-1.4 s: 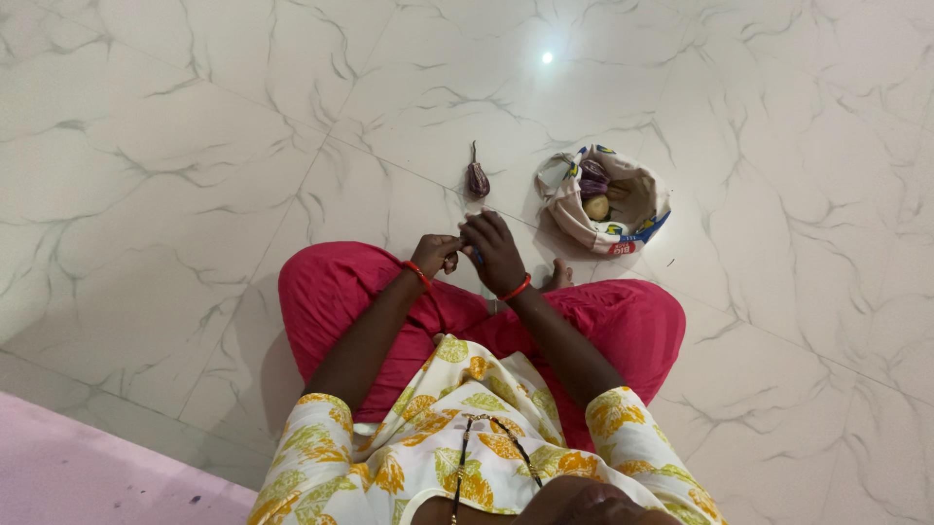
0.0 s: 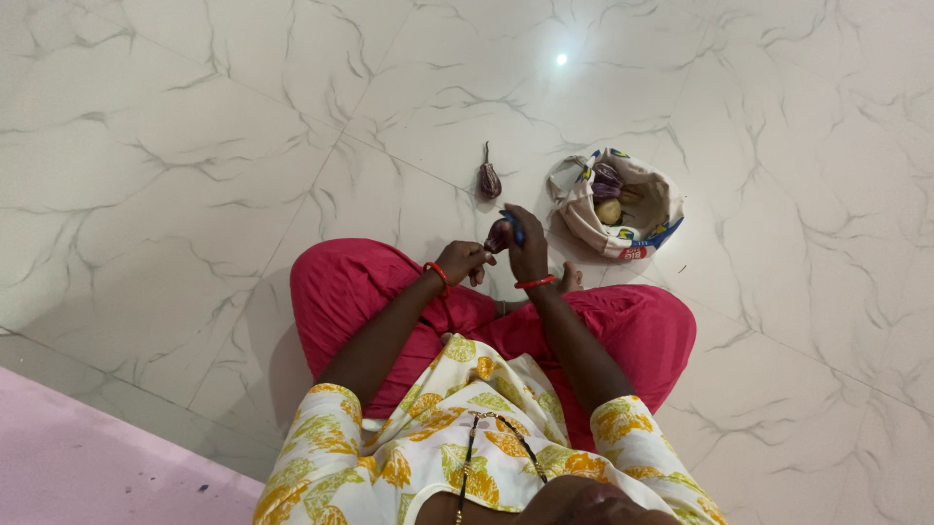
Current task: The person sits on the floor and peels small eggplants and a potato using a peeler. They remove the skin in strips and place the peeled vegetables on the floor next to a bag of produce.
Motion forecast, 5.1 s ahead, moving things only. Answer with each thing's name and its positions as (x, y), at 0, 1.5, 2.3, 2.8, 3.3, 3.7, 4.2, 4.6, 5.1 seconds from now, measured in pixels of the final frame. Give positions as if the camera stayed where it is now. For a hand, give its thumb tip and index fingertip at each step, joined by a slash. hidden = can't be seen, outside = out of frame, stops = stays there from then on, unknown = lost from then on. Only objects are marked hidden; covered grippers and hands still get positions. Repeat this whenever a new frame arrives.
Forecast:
small purple eggplant: (499, 235) (508, 228) (495, 217) (509, 246) (500, 242) (487, 239) (465, 229) stops
blue cloth: (515, 227) (523, 247) (496, 259) (531, 226) (526, 230) (511, 232) (489, 246) stops
left hand: (487, 253)/(491, 264) (492, 251)/(499, 264) (484, 249)/(488, 259) (493, 263)/(496, 281) (493, 265)/(490, 242) (487, 246)/(479, 227) (464, 232)/(457, 214) (458, 241)/(460, 210) (462, 247)/(461, 213)
right hand: (505, 224)/(509, 206) (530, 212)/(508, 207) (482, 249)/(476, 231) (511, 214)/(502, 225) (511, 221)/(502, 217) (501, 221)/(495, 217) (481, 250)/(481, 230) (483, 248)/(482, 229) (490, 249)/(482, 221)

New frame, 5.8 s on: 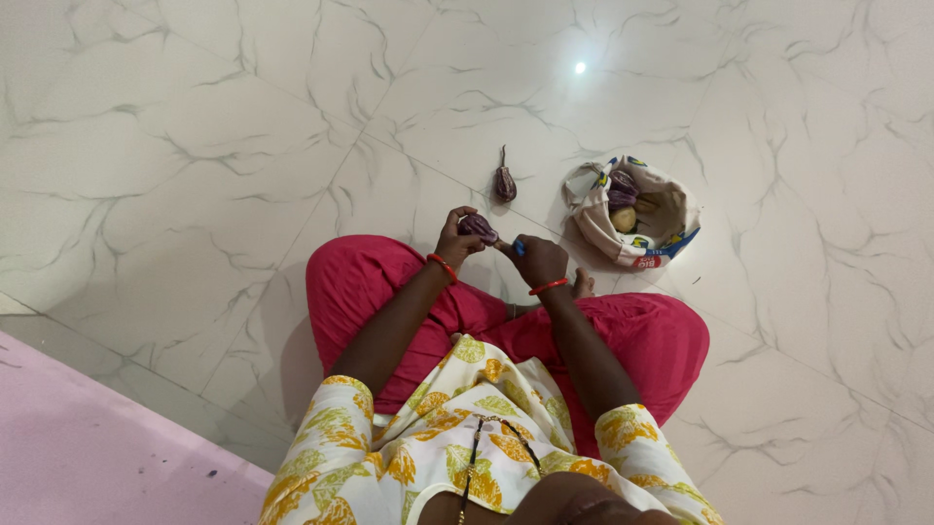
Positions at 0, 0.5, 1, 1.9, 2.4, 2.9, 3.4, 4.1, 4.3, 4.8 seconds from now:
small purple eggplant: (477, 229) (466, 219) (496, 235) (494, 241) (496, 241) (451, 198) (456, 168) (473, 171) (482, 180) (482, 180)
blue cloth: (520, 249) (546, 232) (527, 237) (532, 244) (535, 246) (603, 210) (641, 214) (627, 211) (614, 204) (551, 223)
left hand: (481, 241)/(474, 212) (469, 231)/(457, 204) (494, 232)/(484, 229) (501, 256)/(490, 226) (497, 254)/(491, 228) (458, 208)/(433, 195) (459, 167)/(440, 174) (463, 163)/(455, 173) (455, 177)/(453, 183) (497, 217)/(492, 216)
right hand: (498, 247)/(520, 254) (526, 225)/(522, 228) (519, 226)/(510, 221) (520, 236)/(517, 234) (523, 240)/(524, 240) (586, 202)/(597, 198) (628, 199)/(634, 193) (613, 199)/(626, 186) (621, 205)/(629, 182) (555, 226)/(560, 215)

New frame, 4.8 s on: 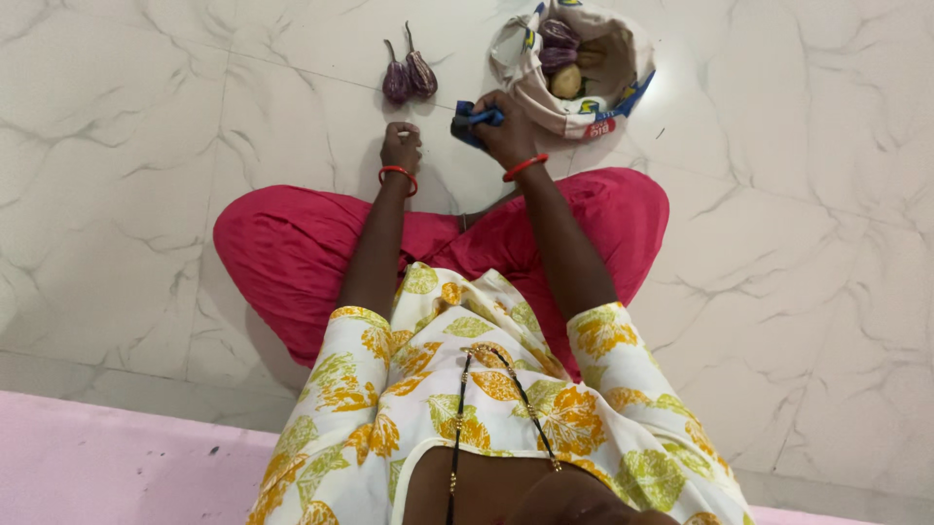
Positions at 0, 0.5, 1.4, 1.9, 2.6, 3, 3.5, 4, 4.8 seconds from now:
blue cloth: (473, 122) hidden hidden (479, 181) (472, 130) (402, 161) (409, 156) (427, 164) (421, 151)
pale yellow potato: (566, 82) (566, 82) (563, 76) (464, 177) (434, 156) (429, 159) (421, 165) (429, 156) (416, 139)
left hand: (418, 128)/(413, 128) (441, 148)/(433, 142) (408, 137)/(411, 135) (433, 160)/(460, 177) (405, 146)/(414, 144) (402, 144)/(410, 142) (391, 139)/(419, 147) (401, 142)/(430, 158) (394, 141)/(404, 133)
right hand: (478, 125)/(480, 110) (605, 62)/(612, 60) (555, 97)/(571, 67) (461, 207)/(466, 163) (466, 126)/(466, 103) (390, 187)/(390, 147) (386, 186)/(386, 138) (408, 164)/(401, 143) (408, 158)/(416, 129)

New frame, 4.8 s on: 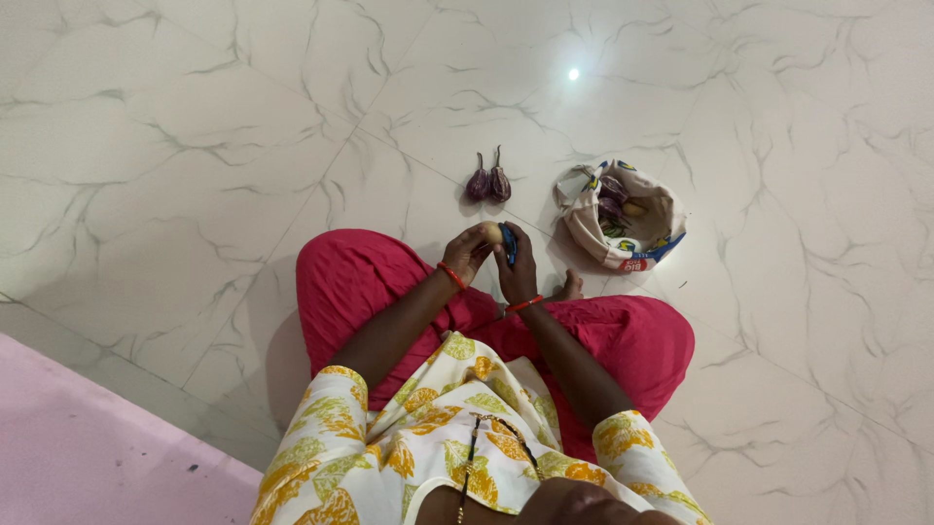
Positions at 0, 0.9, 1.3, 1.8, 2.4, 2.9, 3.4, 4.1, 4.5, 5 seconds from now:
blue cloth: (508, 242) (503, 242) (540, 241) (529, 239) (518, 236) (498, 253) (506, 246) (484, 248) (500, 244) (492, 252)
pale yellow potato: (492, 233) (493, 242) (513, 245) (511, 254) (505, 248) (491, 242) (497, 250) (480, 231) (491, 243) (482, 233)
left hand: (481, 229)/(489, 225) (476, 221)/(497, 240) (500, 241)/(501, 248) (504, 259)/(502, 239) (507, 253)/(505, 235) (489, 229)/(495, 234) (497, 247)/(503, 238) (470, 220)/(489, 222) (479, 229)/(499, 237) (481, 229)/(479, 226)
right hand: (496, 244)/(509, 224) (478, 257)/(497, 218) (536, 226)/(520, 224) (537, 230)/(505, 244) (529, 239)/(512, 235) (491, 256)/(500, 228) (485, 259)/(504, 227) (474, 264)/(479, 232) (484, 257)/(503, 219) (480, 263)/(501, 229)

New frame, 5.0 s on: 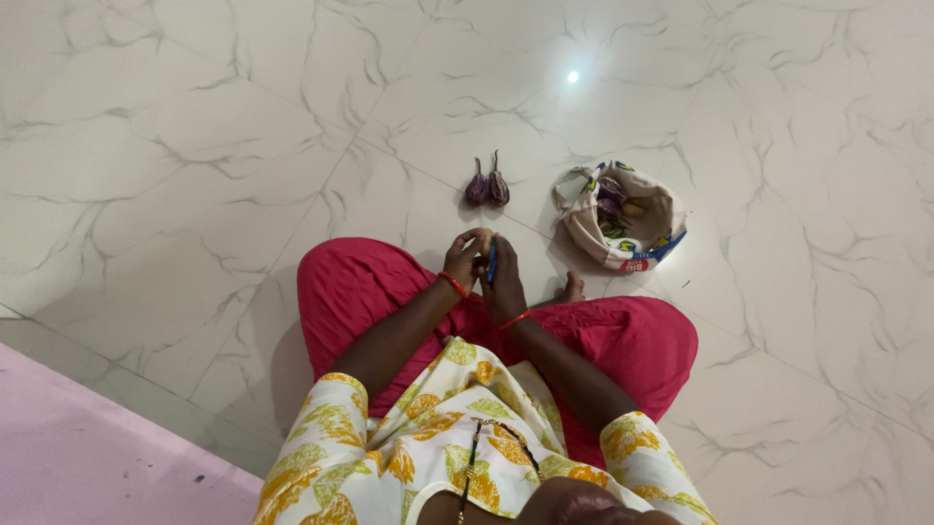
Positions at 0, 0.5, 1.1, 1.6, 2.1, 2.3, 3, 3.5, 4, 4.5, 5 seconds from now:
blue cloth: (492, 260) (490, 259) (524, 245) (500, 245) (510, 247) (514, 248) (508, 236) (510, 256) (537, 249) (501, 237) (523, 239)
pale yellow potato: (482, 241) (481, 257) (503, 244) (493, 244) (508, 260) (500, 243) (500, 258) (495, 249) (514, 258) (490, 242) (511, 262)
left hand: (481, 236)/(479, 234) (473, 237)/(493, 248) (492, 239)/(500, 240) (493, 244)/(495, 245) (502, 260)/(509, 259) (492, 244)/(501, 244) (494, 244)/(502, 262) (481, 233)/(502, 250) (505, 261)/(506, 251) (489, 241)/(492, 231) (509, 271)/(511, 243)
right hand: (480, 270)/(500, 237) (477, 271)/(486, 236) (515, 242)/(514, 225) (499, 258)/(499, 232) (520, 240)/(506, 239) (500, 253)/(515, 227) (489, 266)/(495, 237) (487, 261)/(499, 230) (530, 236)/(521, 232) (496, 258)/(495, 233) (528, 245)/(529, 229)

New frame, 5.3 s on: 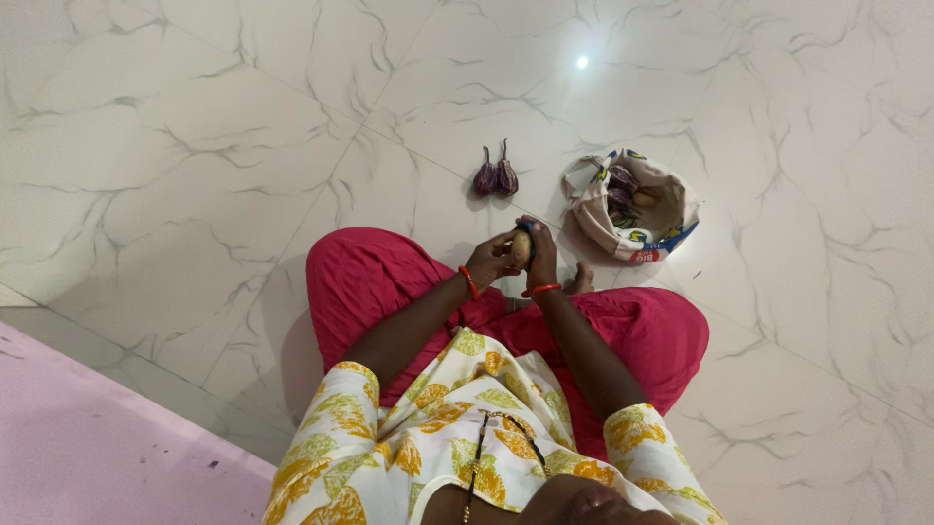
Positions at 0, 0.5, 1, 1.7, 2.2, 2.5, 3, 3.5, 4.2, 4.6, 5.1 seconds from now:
blue cloth: (527, 229) (485, 249) (498, 252) (522, 230) (496, 236) (502, 235) (524, 235) (515, 234) stops
pale yellow potato: (520, 248) (484, 218) (497, 229) (515, 246) (488, 223) (497, 233) (512, 247) (497, 224) stops
left hand: (518, 254)/(520, 233) (482, 218)/(477, 217) (494, 229)/(500, 224) (510, 248)/(514, 238) (484, 221)/(486, 219) (486, 224)/(490, 223) (505, 243)/(512, 235) (488, 220)/(485, 212) (492, 227)/(499, 216) (491, 232)/(500, 218) (485, 224)/(490, 220)
right hand: (539, 227)/(527, 219) (474, 272)/(494, 224) (499, 247)/(504, 219) (533, 223)/(519, 218) (499, 251)/(498, 221) (499, 257)/(497, 230) (527, 243)/(525, 223) (518, 250)/(519, 224) (510, 250)/(506, 224) (514, 246)/(512, 219) (512, 253)/(514, 226)

